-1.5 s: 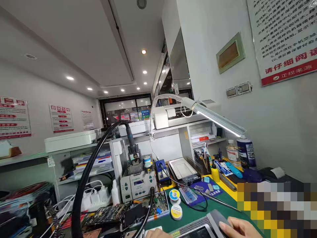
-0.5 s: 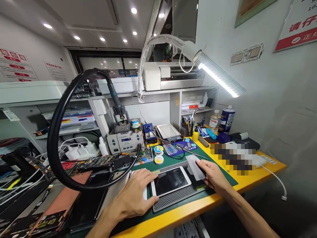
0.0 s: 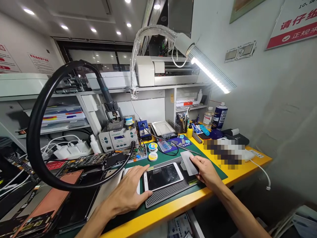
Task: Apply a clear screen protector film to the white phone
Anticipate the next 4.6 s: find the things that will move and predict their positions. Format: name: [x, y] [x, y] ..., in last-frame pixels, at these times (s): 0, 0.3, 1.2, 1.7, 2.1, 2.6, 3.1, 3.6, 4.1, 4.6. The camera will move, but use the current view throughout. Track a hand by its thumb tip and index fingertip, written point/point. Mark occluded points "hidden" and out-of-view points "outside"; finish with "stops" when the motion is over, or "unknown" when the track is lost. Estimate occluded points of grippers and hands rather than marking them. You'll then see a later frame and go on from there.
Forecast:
white phone: [163, 177] [164, 176] [163, 176] [163, 177] [163, 176] [142, 161] [137, 165] [137, 165] [135, 164] [127, 162]
gray scraper card with black edge: [190, 163] [190, 161] [200, 156] [194, 161] stops
left hand: [149, 191]/[150, 166] [147, 189]/[152, 163] [146, 190]/[152, 163] [147, 191]/[152, 163] [147, 190]/[151, 162] [138, 160]/[141, 151] [136, 160]/[139, 156] [136, 160]/[139, 156] [133, 158]/[137, 152] [127, 155]/[131, 150]
right hand: [190, 155]/[196, 166] [192, 155]/[196, 166] [202, 153]/[205, 164] [197, 149]/[209, 159] [170, 165]/[169, 161] [149, 157]/[152, 162] [152, 173]/[145, 166] [149, 176]/[144, 168] [145, 172]/[142, 167] [132, 183]/[131, 172]

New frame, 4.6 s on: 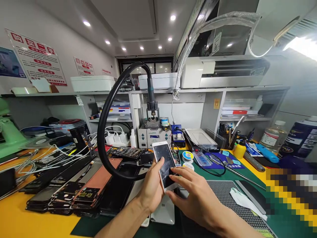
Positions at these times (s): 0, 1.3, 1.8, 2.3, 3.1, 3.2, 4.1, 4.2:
white phone: [165, 165] hidden hidden [169, 169] [168, 170] stops
clear screen protector film: [165, 165] [169, 165] [169, 164] [177, 167] [176, 166] [187, 169] [226, 134] [225, 134]
right hand: [169, 192]/[168, 179] [165, 197]/[169, 197] [164, 194]/[166, 187] [176, 189]/[175, 191] [186, 182]/[180, 185] [190, 177]/[186, 182] [226, 134]/[225, 134] [224, 136]/[224, 135]

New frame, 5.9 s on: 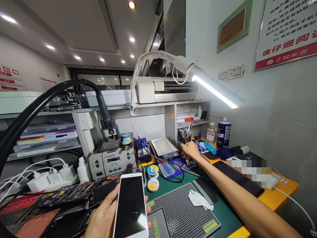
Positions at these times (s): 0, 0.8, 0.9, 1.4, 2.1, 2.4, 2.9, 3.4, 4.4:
white phone: [135, 203] [154, 196] [155, 196] [167, 228] [171, 223] stops
clear screen protector film: [175, 145] [186, 146] [186, 146] [186, 146] [175, 146] [173, 146] [166, 150] [150, 158] [144, 169]
right hand: [179, 148]/[180, 147] [171, 215]/[158, 175] [171, 231]/[156, 182] outside/[163, 200] [175, 152]/[177, 154] [175, 153]/[176, 153] unknown

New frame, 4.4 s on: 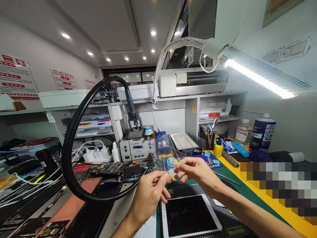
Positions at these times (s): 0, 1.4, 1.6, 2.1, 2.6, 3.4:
clear screen protector film: [167, 156] [209, 128] [209, 129] [205, 145] [198, 201] [185, 198]
right hand: [176, 165]/[177, 170] [209, 134]/[205, 134] [208, 135]/[204, 136] [205, 146]/[199, 144] [203, 179]/[194, 172] [201, 196]/[201, 195]

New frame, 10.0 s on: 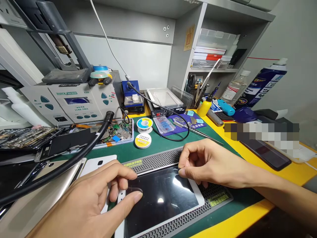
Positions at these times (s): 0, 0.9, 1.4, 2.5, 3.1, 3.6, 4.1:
left hand: [137, 189]/[131, 182] [140, 190]/[132, 181] [140, 190]/[132, 183] [139, 193]/[132, 183] [136, 193]/[132, 188] [133, 188]/[133, 189] [135, 183]/[135, 187]
right hand: [179, 179]/[185, 174] [179, 179]/[185, 173] [179, 179]/[186, 174] [179, 181]/[185, 173] [179, 176]/[187, 174] [179, 172]/[186, 175] [179, 171]/[185, 173]

